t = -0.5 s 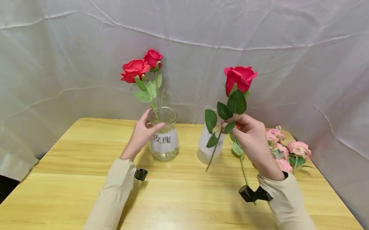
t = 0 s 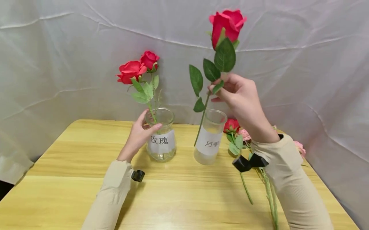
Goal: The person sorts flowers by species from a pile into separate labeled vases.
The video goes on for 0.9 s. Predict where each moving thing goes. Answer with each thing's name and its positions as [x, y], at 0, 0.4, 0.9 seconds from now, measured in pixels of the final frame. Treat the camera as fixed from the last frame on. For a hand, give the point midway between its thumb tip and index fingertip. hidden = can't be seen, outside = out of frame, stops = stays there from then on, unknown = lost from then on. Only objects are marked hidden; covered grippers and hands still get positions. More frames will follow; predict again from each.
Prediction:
red rose with dark leaves: [219, 64] [205, 45] [193, 30]
right hand: [212, 87] [199, 72] [188, 51]

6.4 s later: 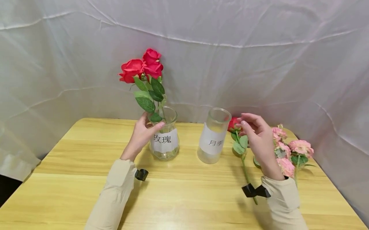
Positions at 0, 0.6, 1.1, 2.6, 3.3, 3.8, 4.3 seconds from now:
open red rose with light leaves: [240, 149] [240, 149] [240, 149] [240, 150] [240, 147] [242, 138] [249, 124]
right hand: [242, 119] [247, 129] [251, 130] [241, 162] [243, 158] [242, 149] [247, 142]

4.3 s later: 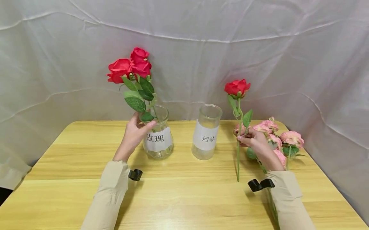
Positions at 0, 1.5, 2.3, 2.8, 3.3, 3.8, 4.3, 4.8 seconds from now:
open red rose with light leaves: [239, 118] [241, 112] [236, 107] [237, 104] [228, 103] [222, 83] [221, 68] [209, 51]
right hand: [239, 137] [236, 132] [231, 132] [228, 133] [216, 137] [213, 117] [208, 100] [197, 81]

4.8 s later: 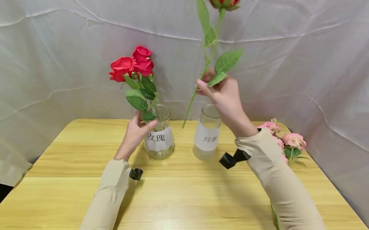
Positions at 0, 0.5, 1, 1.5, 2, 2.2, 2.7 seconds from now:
open red rose with light leaves: [213, 51] [194, 37] [170, 46] [169, 52] [162, 64] [160, 71] [158, 80]
right hand: [199, 81] [185, 65] [168, 67] [167, 76] [163, 88] [162, 93] [161, 101]

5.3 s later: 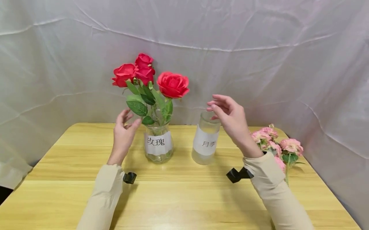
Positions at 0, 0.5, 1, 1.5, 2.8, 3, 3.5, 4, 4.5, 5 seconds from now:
pink flower sprig: [262, 146] [262, 146] [262, 146] [262, 146] [257, 154] [258, 154] [257, 151] [262, 142] [272, 131] [269, 122]
left hand: [134, 114] [158, 140] [189, 129] [196, 116] [209, 115] stops
right hand: [213, 102] [235, 108] [251, 123] [260, 147] [266, 186] [265, 189] [264, 187] [266, 179] [269, 170] [263, 161]

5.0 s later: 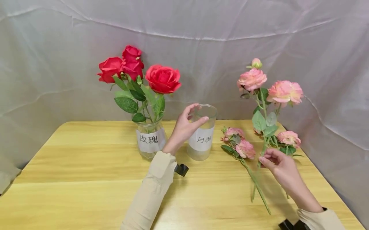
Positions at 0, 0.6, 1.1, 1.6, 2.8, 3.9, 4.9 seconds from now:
pink flower sprig: [267, 123] [260, 73] [267, 34] [266, 19] [221, 49] [213, 67] [203, 94]
right hand: [260, 157] [250, 117] [248, 83] [237, 70] [215, 87] [209, 101] [209, 105]

